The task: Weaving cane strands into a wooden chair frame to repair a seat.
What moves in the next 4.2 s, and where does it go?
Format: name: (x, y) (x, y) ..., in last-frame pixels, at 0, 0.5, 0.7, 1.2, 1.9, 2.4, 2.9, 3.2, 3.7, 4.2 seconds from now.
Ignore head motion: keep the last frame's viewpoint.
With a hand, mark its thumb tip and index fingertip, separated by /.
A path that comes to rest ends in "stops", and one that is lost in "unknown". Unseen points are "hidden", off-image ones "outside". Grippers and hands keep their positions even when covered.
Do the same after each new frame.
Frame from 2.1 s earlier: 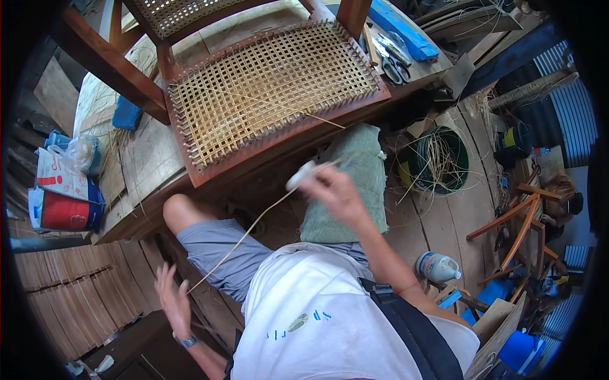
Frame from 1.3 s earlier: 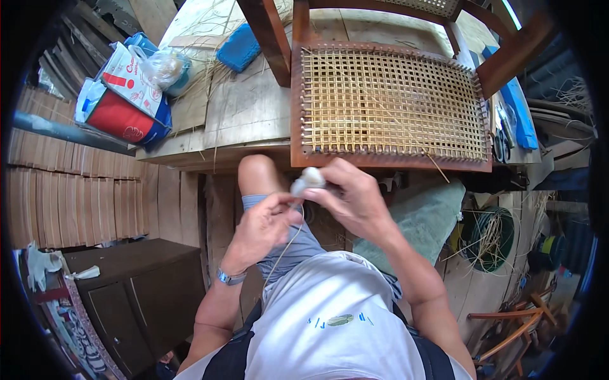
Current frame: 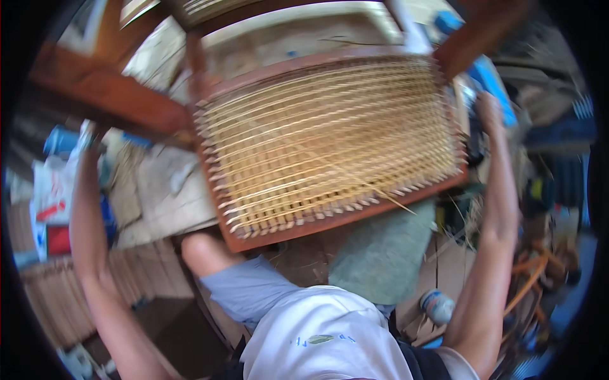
long cane strand: (160, 186) (212, 78) (226, 86) (230, 101) (235, 97) (234, 94) (232, 92) (231, 102) (224, 94) (265, 108)
flat metal tweezers: hidden hidden hidden (270, 158) (268, 130) (273, 121) (273, 123) (253, 116) (259, 113) (272, 112)
left hand: (115, 113)/(115, 105) (202, 79)/(201, 81) (214, 80)/(214, 81) (225, 97)/(228, 95) (230, 92)/(232, 90) (230, 91)/(231, 91) (226, 92)/(218, 92) (217, 93)/(204, 97) (115, 160)/(110, 152) (252, 103)/(246, 97)
right hand: (480, 99)/(481, 101) (509, 108)/(510, 103) (459, 121)/(452, 112) (260, 135)/(263, 139) (245, 110)/(247, 122) (240, 110)/(256, 126) (242, 108)/(262, 122) (253, 112)/(277, 124) (260, 113)/(282, 123) (273, 114)/(296, 128)

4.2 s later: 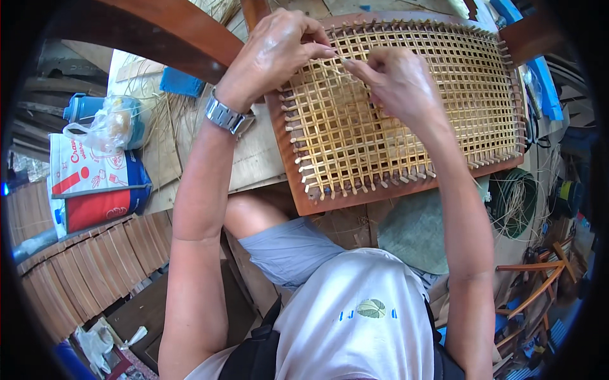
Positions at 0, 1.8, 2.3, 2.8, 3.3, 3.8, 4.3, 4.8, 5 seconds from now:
long cane strand: (339, 57) (367, 75) (353, 66) (340, 58) (327, 52) (364, 73) (350, 61) (335, 50) (377, 94)
flat metal tweezers: (346, 62) (380, 78) (361, 100) (351, 98) (362, 86) (372, 73) (364, 107) (411, 107) (429, 108)
left hand: (325, 49)/(315, 42) (353, 64)/(345, 50) (314, 42)/(308, 26) (313, 39)/(315, 32) (323, 54)/(326, 40) (357, 72)/(350, 59) (326, 47)/(321, 36) (335, 61)/(334, 44) (325, 59)/(329, 40)
right hand: (349, 64)/(371, 82) (379, 85)/(405, 92) (334, 70)/(341, 79) (332, 66)/(339, 75) (334, 55)/(350, 68) (383, 86)/(399, 96) (345, 71)/(351, 81) (344, 65)/(367, 69) (427, 115)/(442, 131)

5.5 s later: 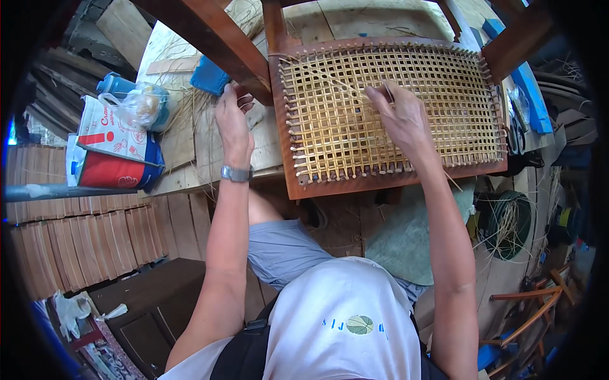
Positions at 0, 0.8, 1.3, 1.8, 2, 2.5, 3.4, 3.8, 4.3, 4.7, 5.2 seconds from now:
long cane strand: (324, 74) (313, 67) (303, 62) (355, 92) (366, 95) (353, 93) (347, 113) (340, 87) (323, 78) (269, 38) (268, 36)
flat metal tweezers: (386, 93) (367, 85) (366, 85) (440, 134) (465, 155) (452, 143) (425, 121) stops
black-handled scissors: (515, 131) (515, 131) (515, 131) (515, 131) (515, 131) (515, 131) (515, 131) (517, 128) (489, 142) (297, 92) (283, 78)
left hand: (225, 86)/(239, 85) (218, 44)/(222, 38) (213, 36)/(221, 28) (222, 44)/(237, 37) (227, 36)/(249, 33) (235, 44)/(252, 34) (228, 36)/(234, 35) (249, 38)/(258, 36) (252, 35)/(257, 34) (251, 36)/(255, 34) (246, 35)/(260, 34)
right hand: (372, 93)/(381, 99) (357, 94)/(370, 106) (360, 93)/(370, 104) (439, 151)/(453, 168) (443, 158)/(456, 173) (462, 142)/(466, 146) (524, 134)/(529, 132) (520, 148)/(527, 148) (490, 163)/(472, 160) (302, 92)/(296, 139) (287, 73)/(277, 117)

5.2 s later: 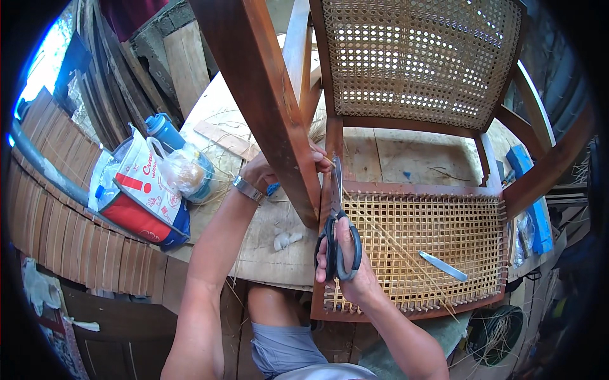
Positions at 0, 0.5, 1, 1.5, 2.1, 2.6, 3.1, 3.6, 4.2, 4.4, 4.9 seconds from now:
long cane strand: (329, 161) (327, 160) (261, 160) (271, 216) (282, 236) (283, 245) (274, 235) (267, 236) (267, 237) (268, 240) (278, 235)
black-handled scissors: (337, 217) (336, 214) (458, 239) (463, 251) stops
left hand: (311, 155)/(321, 155) (305, 156)/(319, 154) (254, 158)/(254, 153) (325, 213)/(334, 210) (334, 211)/(337, 202) (329, 207)/(334, 197) (342, 218)/(340, 211) (331, 213)/(325, 209) (331, 214)/(326, 208) (329, 214)/(323, 209) (337, 206)/(333, 199)
right hand: (345, 219)/(322, 249) (343, 216)/(321, 246) (448, 264)/(457, 254) (392, 218)/(389, 208) (352, 188)/(349, 185) (350, 182)/(349, 178) (347, 196)/(353, 192) (353, 189)/(353, 184) (357, 187)/(360, 182) (352, 187)/(355, 181) (353, 193)/(353, 184)

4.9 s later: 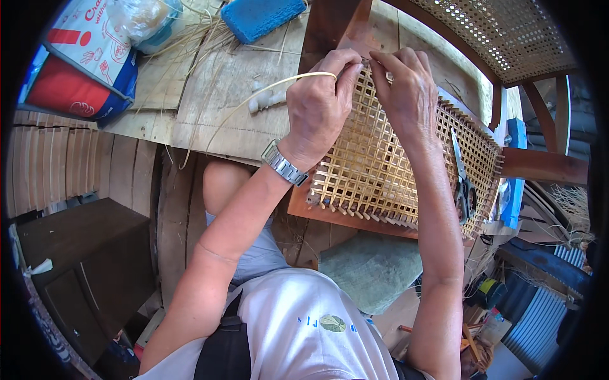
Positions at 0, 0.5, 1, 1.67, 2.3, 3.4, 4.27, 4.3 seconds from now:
long cane strand: (262, 90) (283, 75) (283, 68) (298, 78) (307, 134) (305, 109) (304, 88) (307, 86)
left hand: (356, 69)/(355, 59) (360, 67)/(360, 61) (363, 64)/(355, 58) (374, 70)/(380, 46) (358, 93)/(382, 70) (361, 86)/(366, 76) (353, 78)/(376, 63) (353, 78)/(376, 63)
right hand: (374, 64)/(377, 54) (384, 68)/(384, 55) (356, 78)/(369, 70) (392, 86)/(396, 66) (383, 53)/(381, 44) (359, 50)/(360, 51) (492, 228)/(495, 226) (492, 225)/(494, 223)

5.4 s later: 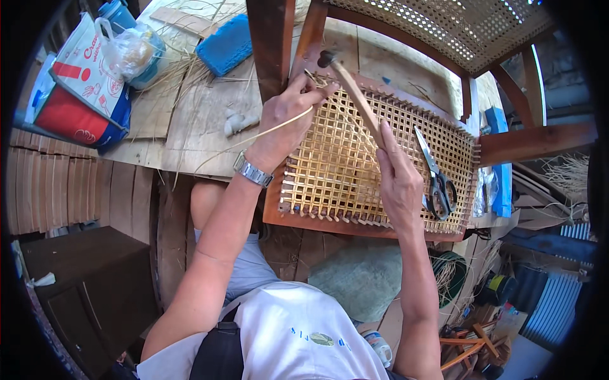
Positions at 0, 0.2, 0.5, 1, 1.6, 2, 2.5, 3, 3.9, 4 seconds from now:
long cane strand: (262, 133) (259, 137) (268, 128) (275, 89) (287, 86) (287, 84) (281, 86) (287, 88) (279, 269) (278, 270)
flat metal tweezers: (424, 201) (424, 201) (424, 201) (424, 201) (424, 201) (424, 201) (400, 170) (398, 171) (412, 180) (412, 180)
small wooden-handled hammer: (357, 98) (350, 97) (380, 101) (491, 198) (484, 208) (484, 208) (484, 208) (484, 208) hidden hidden
left hand: (320, 100)/(337, 87) (316, 102)/(331, 90) (322, 104)/(339, 87) (312, 74)/(324, 55) (314, 71)/(319, 66) (308, 69)/(320, 64) (308, 72)/(320, 66) (312, 73)/(318, 63) (197, 237)/(207, 233) (198, 240)/(208, 235)
right hand: (381, 155)/(386, 123) (375, 154)/(379, 122) (395, 161)/(406, 132) (484, 219)/(490, 212) (360, 146)/(366, 144) (363, 137)/(370, 138) (394, 169)/(402, 173) (403, 174)/(410, 176) (384, 285)/(387, 288) (384, 285)/(387, 289)

